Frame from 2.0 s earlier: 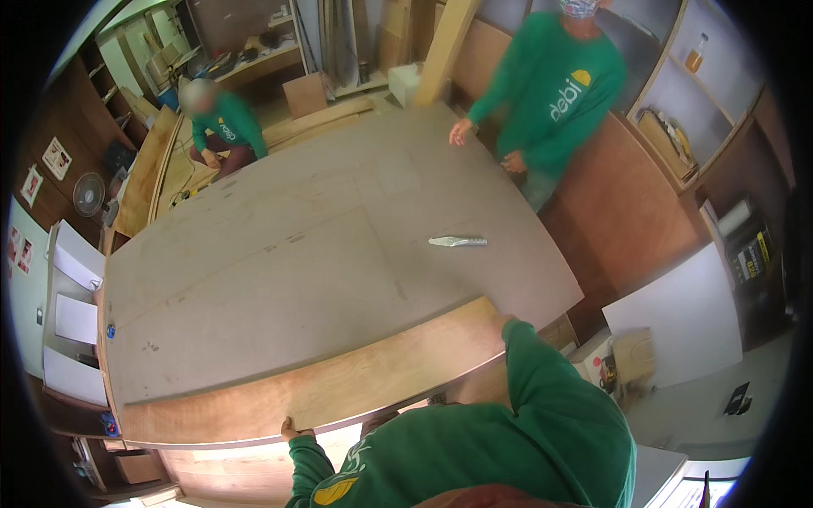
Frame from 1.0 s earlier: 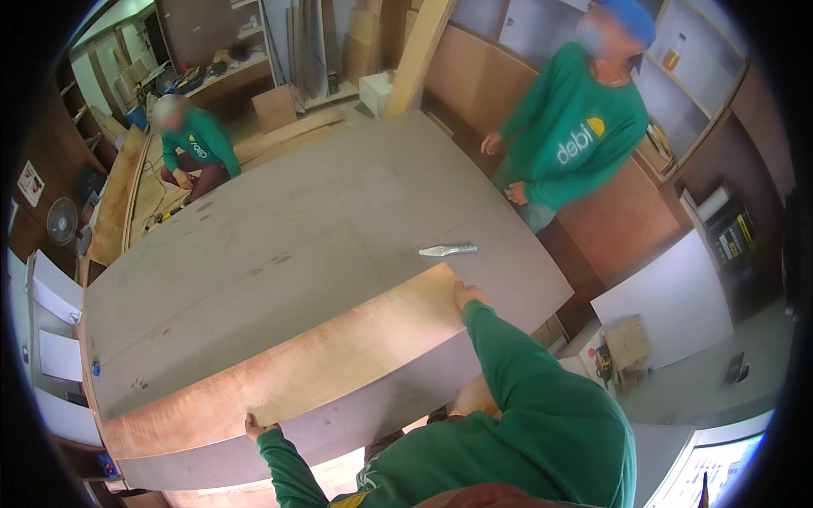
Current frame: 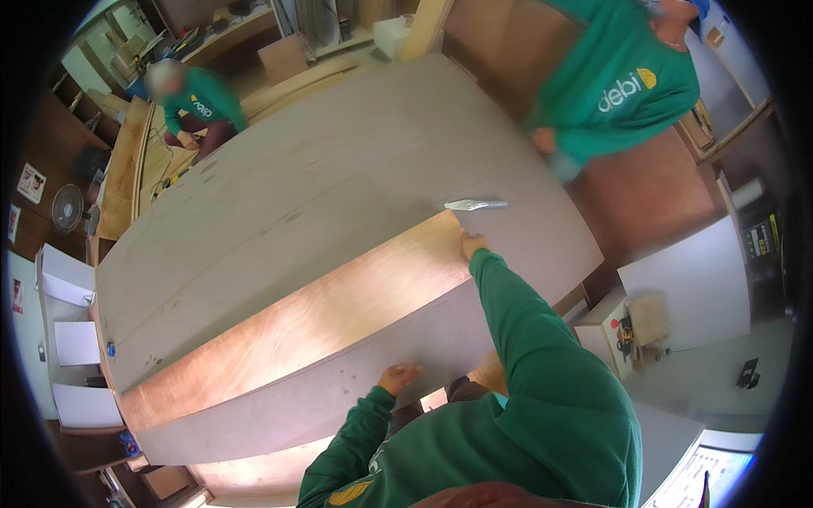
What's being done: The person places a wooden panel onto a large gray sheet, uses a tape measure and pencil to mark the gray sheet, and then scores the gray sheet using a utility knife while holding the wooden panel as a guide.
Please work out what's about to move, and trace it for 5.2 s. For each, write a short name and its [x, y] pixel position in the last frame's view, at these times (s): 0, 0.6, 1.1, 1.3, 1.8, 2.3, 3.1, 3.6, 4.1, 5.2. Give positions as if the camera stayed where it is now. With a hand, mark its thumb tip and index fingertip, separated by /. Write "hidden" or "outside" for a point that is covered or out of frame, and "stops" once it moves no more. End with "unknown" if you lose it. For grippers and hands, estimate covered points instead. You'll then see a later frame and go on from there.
left hand: [413, 365]/[416, 371] [377, 424]/[377, 438] [370, 451]/[363, 451] [366, 441]/[358, 442] [358, 434]/[350, 437] [359, 443]/[352, 447] [360, 438]/[352, 444] [356, 438]/[348, 446] [363, 440]/[354, 449] [363, 434]/[353, 444]
right hand: [463, 229]/[471, 238] [469, 231]/[475, 229] [531, 338]/[532, 335] [540, 352]/[546, 356] [537, 352]/[540, 359] [536, 363]/[537, 363] [534, 347]/[538, 351] [532, 346]/[532, 350] [529, 345]/[528, 347] [527, 338]/[531, 344]

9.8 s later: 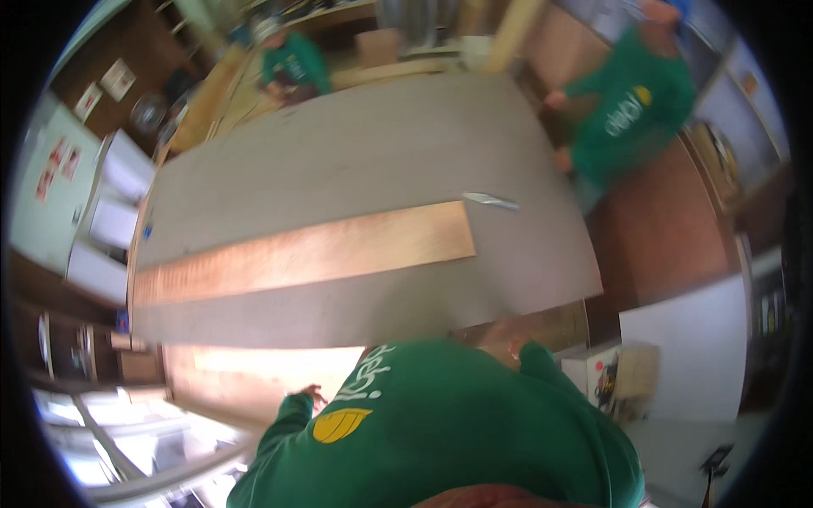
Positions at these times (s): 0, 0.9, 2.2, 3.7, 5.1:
narrow gray laminate strip: [333, 311] [333, 311] [331, 302] [276, 295] [242, 277]
left hand: [321, 393]/[313, 390] [303, 345]/[311, 354] [272, 323]/[280, 324] [320, 290]/[335, 293] [165, 289]/[166, 282]
right hand: [506, 348]/[507, 354] [531, 315]/[533, 322] [507, 356]/[504, 353] [437, 293]/[419, 296] [481, 285]/[473, 286]

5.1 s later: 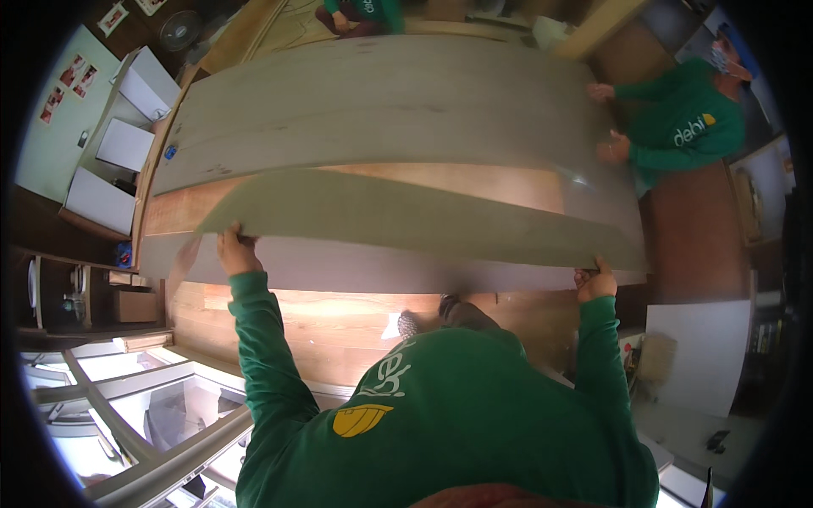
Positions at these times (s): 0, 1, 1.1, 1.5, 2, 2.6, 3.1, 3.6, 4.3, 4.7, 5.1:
long wooden panel: [362, 171] [362, 171] [362, 171] [362, 171] [362, 171] [362, 171] [362, 171] [362, 171] [362, 171] [294, 196] [291, 198]
narrow gray laminate strip: [381, 213] [390, 99] [434, 108] [476, 146] [438, 109] [438, 120] [369, 133] stops
left hand: [234, 222]/[234, 214] [295, 106]/[296, 106] [310, 115]/[313, 114] [316, 132]/[322, 131] [419, 255]/[412, 237] [398, 299]/[392, 297] [369, 276]/[370, 278] [296, 267]/[292, 275] [272, 289]/[274, 301] [303, 259]/[304, 261] [326, 229]/[340, 246]
right hand: [600, 257]/[591, 256] [546, 158]/[538, 157] [555, 170]/[547, 168] [540, 168]/[534, 169] [525, 126]/[518, 124] [530, 126]/[528, 137] [505, 198]/[504, 197] [447, 217]/[450, 216] [387, 209]/[388, 188] [374, 198]/[379, 168] [369, 200]/[378, 182]

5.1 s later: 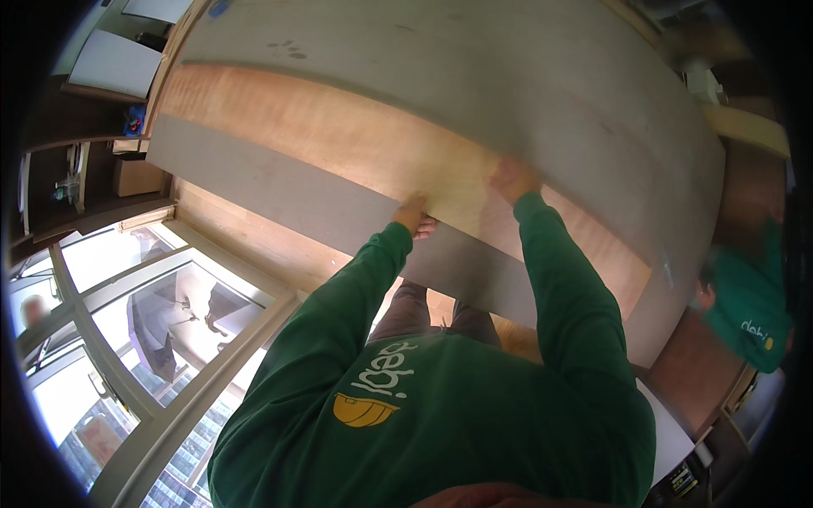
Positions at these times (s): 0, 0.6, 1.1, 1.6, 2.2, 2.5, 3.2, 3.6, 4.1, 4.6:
long wooden panel: [404, 155] [429, 214] [392, 194] [376, 180] [364, 191] [373, 192] [393, 182] [379, 175] stops
large gray laminate sheet: [489, 57] [489, 57] [489, 57] [489, 57] [489, 57] [489, 57] [489, 57] [456, 43] [446, 45] [455, 64]
left hand: [421, 192]/[427, 214] [401, 226]/[402, 236] [395, 224]/[404, 242] [388, 218]/[396, 236] [384, 242]/[389, 244] [388, 256]/[390, 247] [437, 205]/[437, 197] [429, 176]/[431, 174] [396, 207]/[403, 209] [390, 252]/[397, 260]
right hand: [487, 180]/[504, 159] [481, 205]/[486, 201] [495, 226]/[506, 205] [444, 198]/[457, 173] [433, 194]/[448, 191] [432, 181]/[452, 189] [431, 144]/[451, 161] [432, 150]/[456, 161] [434, 152]/[454, 169] [442, 153]/[459, 164]

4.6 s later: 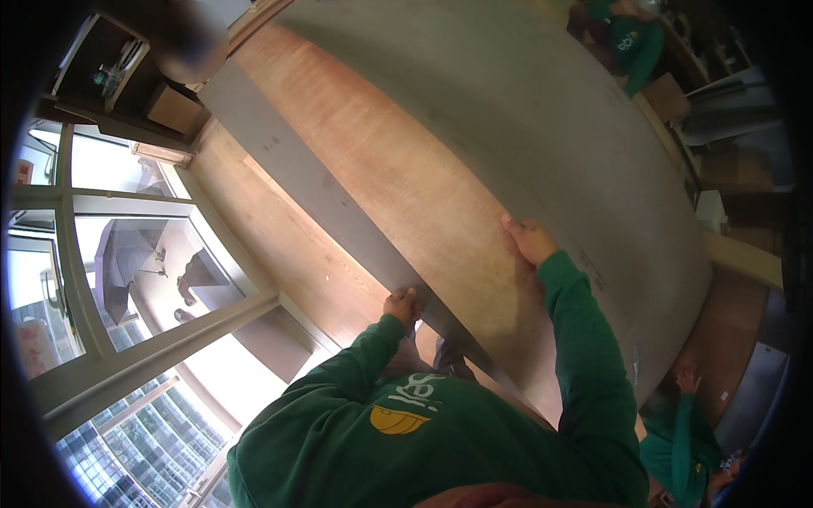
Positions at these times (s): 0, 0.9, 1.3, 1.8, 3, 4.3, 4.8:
long wooden panel: [429, 213] [550, 229] [576, 201] [564, 181] [532, 156] [561, 172] [577, 206]
large gray laminate sheet: [540, 146] [605, 200] [571, 245] [574, 214] [547, 189] stops
left hand: [411, 288]/[414, 297] [392, 277]/[394, 285] [391, 279]/[390, 288] [397, 284]/[398, 294] [404, 294]/[405, 304] [400, 303]/[399, 313] [398, 281]/[396, 290]
right hand: [505, 217]/[509, 231] [559, 185]/[565, 185] [584, 169]/[588, 166] [597, 175]/[594, 184] [577, 156]/[584, 166] [606, 167]/[616, 167] [660, 332]/[663, 335]

